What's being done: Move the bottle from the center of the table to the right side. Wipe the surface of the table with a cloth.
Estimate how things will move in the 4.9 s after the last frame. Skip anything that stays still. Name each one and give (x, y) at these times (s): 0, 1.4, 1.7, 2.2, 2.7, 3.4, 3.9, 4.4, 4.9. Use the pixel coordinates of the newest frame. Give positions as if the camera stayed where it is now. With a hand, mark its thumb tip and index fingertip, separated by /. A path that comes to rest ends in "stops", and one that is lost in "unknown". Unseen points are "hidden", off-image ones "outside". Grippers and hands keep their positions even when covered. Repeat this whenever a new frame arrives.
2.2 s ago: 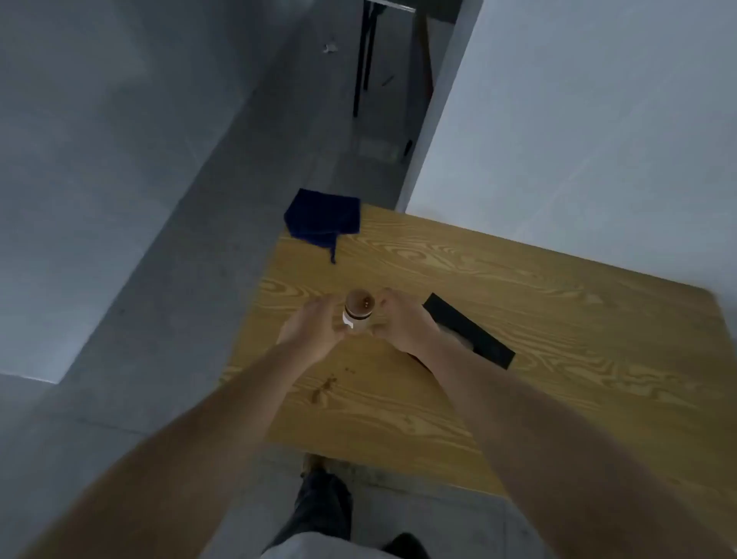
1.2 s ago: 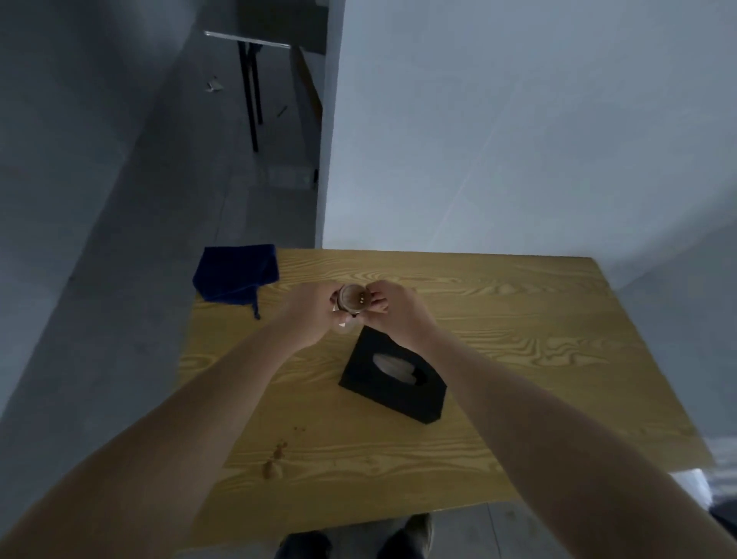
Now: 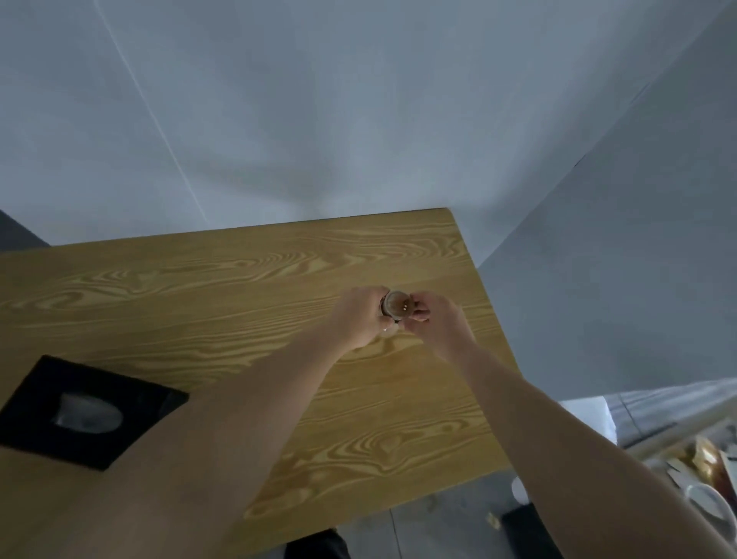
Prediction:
left hand: (390, 323)/(391, 312) outside outside outside outside outside outside outside outside
right hand: (402, 326)/(402, 307) (30, 347)/(76, 282) outside outside outside outside outside outside outside

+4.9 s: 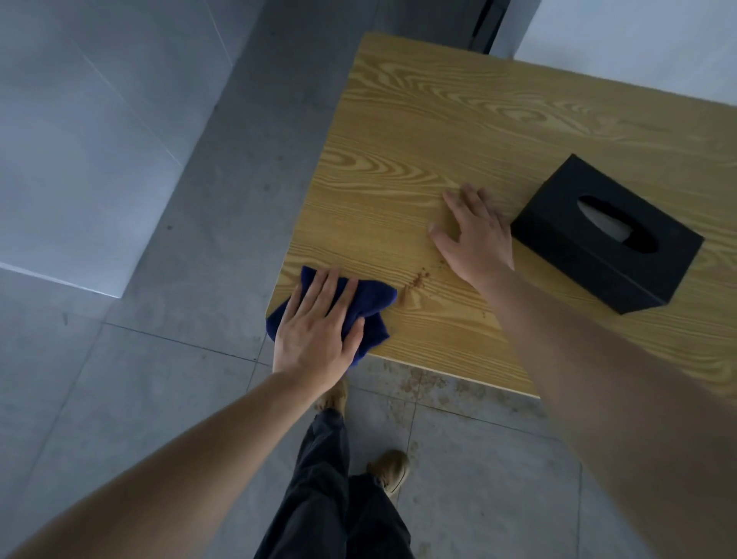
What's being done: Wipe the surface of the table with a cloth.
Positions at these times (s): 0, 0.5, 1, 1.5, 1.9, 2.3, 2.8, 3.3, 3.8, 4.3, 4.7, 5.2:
dark blue cloth: (333, 312) (413, 236) (446, 145) (443, 145) (447, 150) (447, 197) (428, 289) (429, 341) (515, 410) (482, 272) (511, 322) (570, 380)
left hand: (357, 314)/(347, 279) (408, 215)/(417, 210) (426, 122)/(413, 98) (382, 168)/(372, 139) (381, 171)/(371, 140) (372, 195)/(364, 160) (356, 251)/(347, 213) (369, 278)/(363, 242) (426, 276)/(412, 234) (420, 276)/(411, 234) (421, 277)/(411, 236) (499, 310)/(487, 264)
right hand: (434, 223)/(450, 190) (437, 225)/(456, 192) (444, 217)/(473, 198) (395, 138)/(418, 102) (396, 139)/(421, 106) (394, 187)/(420, 152) (372, 284)/(396, 237) (394, 342)/(397, 302) (519, 387)/(508, 352) (446, 255)/(455, 222) (457, 321)/(469, 273) (536, 383)/(532, 340)

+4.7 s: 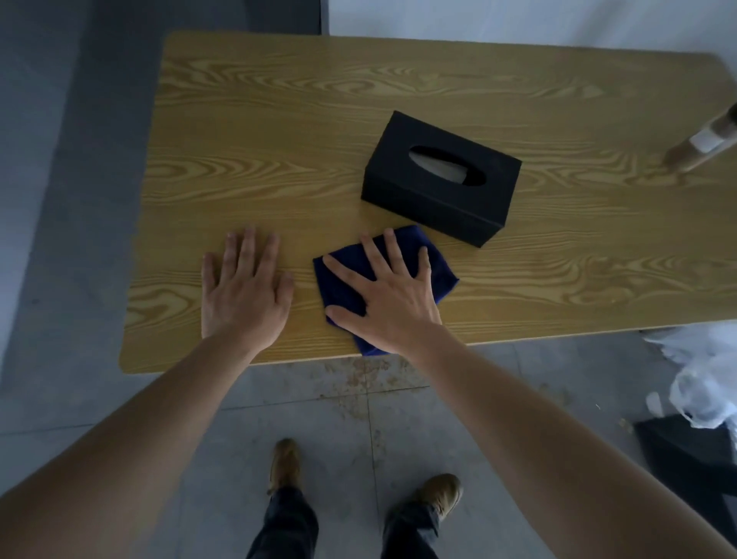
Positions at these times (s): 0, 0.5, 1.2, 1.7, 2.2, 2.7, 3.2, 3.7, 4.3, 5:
dark blue cloth: (383, 286) (453, 322) (613, 306) (547, 189) (560, 234) (561, 299) (605, 368) (640, 214) (614, 200) (632, 291)
left hand: (286, 269)/(267, 231) (369, 277)/(347, 237) (474, 268)/(428, 238) (472, 266)/(426, 236) (470, 267)/(424, 238) (470, 267)/(425, 238) (517, 283)/(462, 250) (543, 269)/(468, 249) stops
right hand: (330, 302)/(331, 251) (420, 335)/(408, 297) (619, 293)/(591, 265) (523, 170)/(518, 148) (516, 228)/(515, 193) (526, 306)/(514, 268) (589, 372)/(556, 352) (635, 192)/(613, 176) (577, 202)/(565, 170) (607, 299)/(583, 266)

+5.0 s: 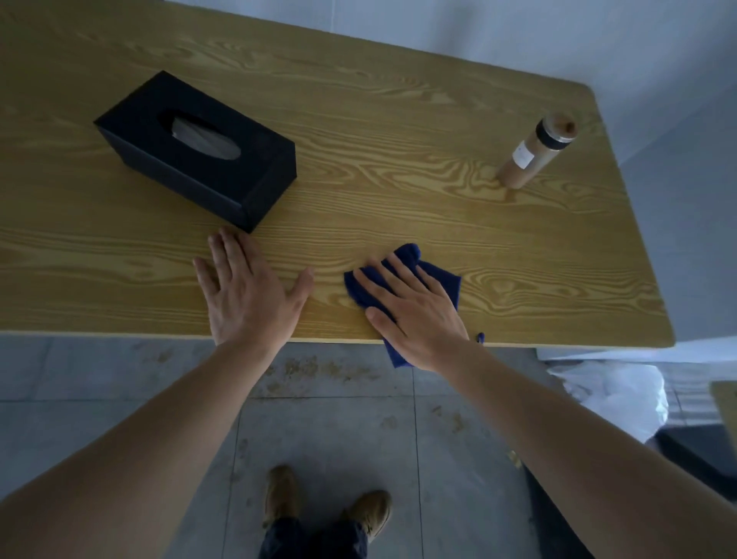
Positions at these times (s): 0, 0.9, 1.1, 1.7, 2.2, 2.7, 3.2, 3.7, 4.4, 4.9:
dark blue cloth: (403, 297) (479, 250) (448, 182) (464, 199) (498, 278) (537, 329) (587, 211) (570, 219) (558, 303) (629, 332)
left hand: (308, 265)/(232, 230) (394, 247)/(336, 212) (393, 248)/(335, 212) (393, 249)/(336, 209) (392, 248)/(337, 210) (469, 239)/(418, 204) (469, 242)/(416, 205) (467, 242)/(417, 204) (474, 241)/(423, 206) (540, 258)/(486, 217)
right hand: (372, 303)/(361, 267) (473, 242)/(453, 221) (436, 165)/(425, 147) (433, 202)/(424, 171) (468, 285)/(453, 249) (523, 340)/(492, 319) (584, 191)/(567, 177) (541, 213)/(542, 183) (534, 303)/(526, 270) (627, 322)/(601, 300)

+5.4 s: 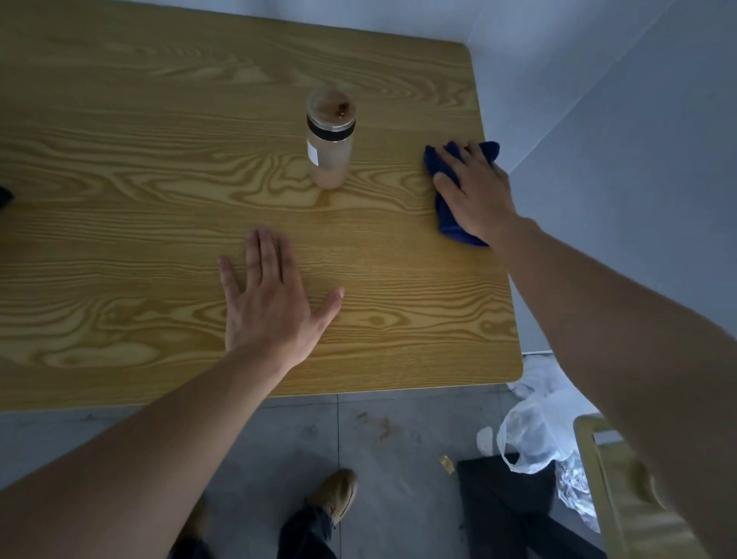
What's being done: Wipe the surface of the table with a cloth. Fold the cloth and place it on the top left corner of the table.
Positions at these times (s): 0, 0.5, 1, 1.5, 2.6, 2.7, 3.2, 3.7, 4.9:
dark blue cloth: (462, 190) (459, 237) (454, 338) (255, 432) outside outside outside outside outside
left hand: (340, 284)/(277, 232) (340, 284)/(279, 233) (339, 286)/(278, 234) (159, 387)/(226, 403) outside outside outside outside outside
right hand: (439, 172)/(440, 149) (430, 235)/(435, 194) (421, 338)/(427, 293) (187, 474)/(205, 383) outside outside outside outside outside

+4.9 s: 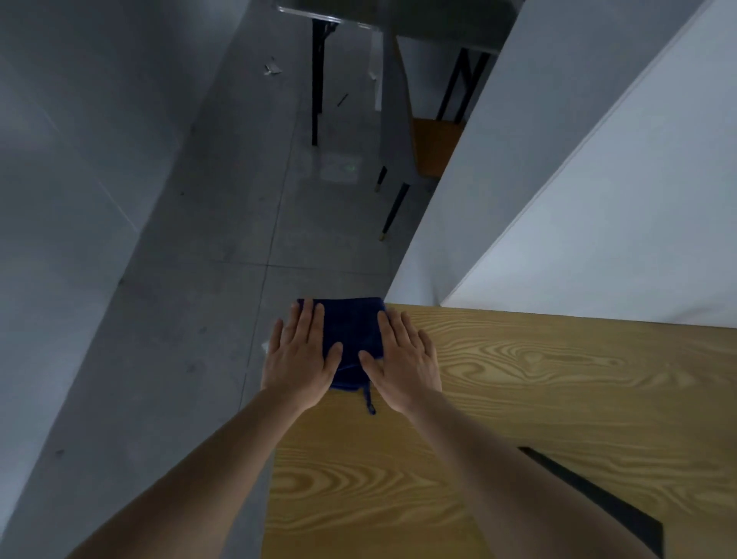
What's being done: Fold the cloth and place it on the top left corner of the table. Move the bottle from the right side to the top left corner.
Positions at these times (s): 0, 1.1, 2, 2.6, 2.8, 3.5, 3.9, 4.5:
clear bottle with black band and white label: outside outside outside outside outside outside outside (539, 464)
left hand: (337, 340)/(312, 303) outside outside outside outside outside outside (591, 530)/(586, 506)
right hand: (363, 348)/(385, 310) outside outside outside outside outside outside (598, 512)/(590, 493)

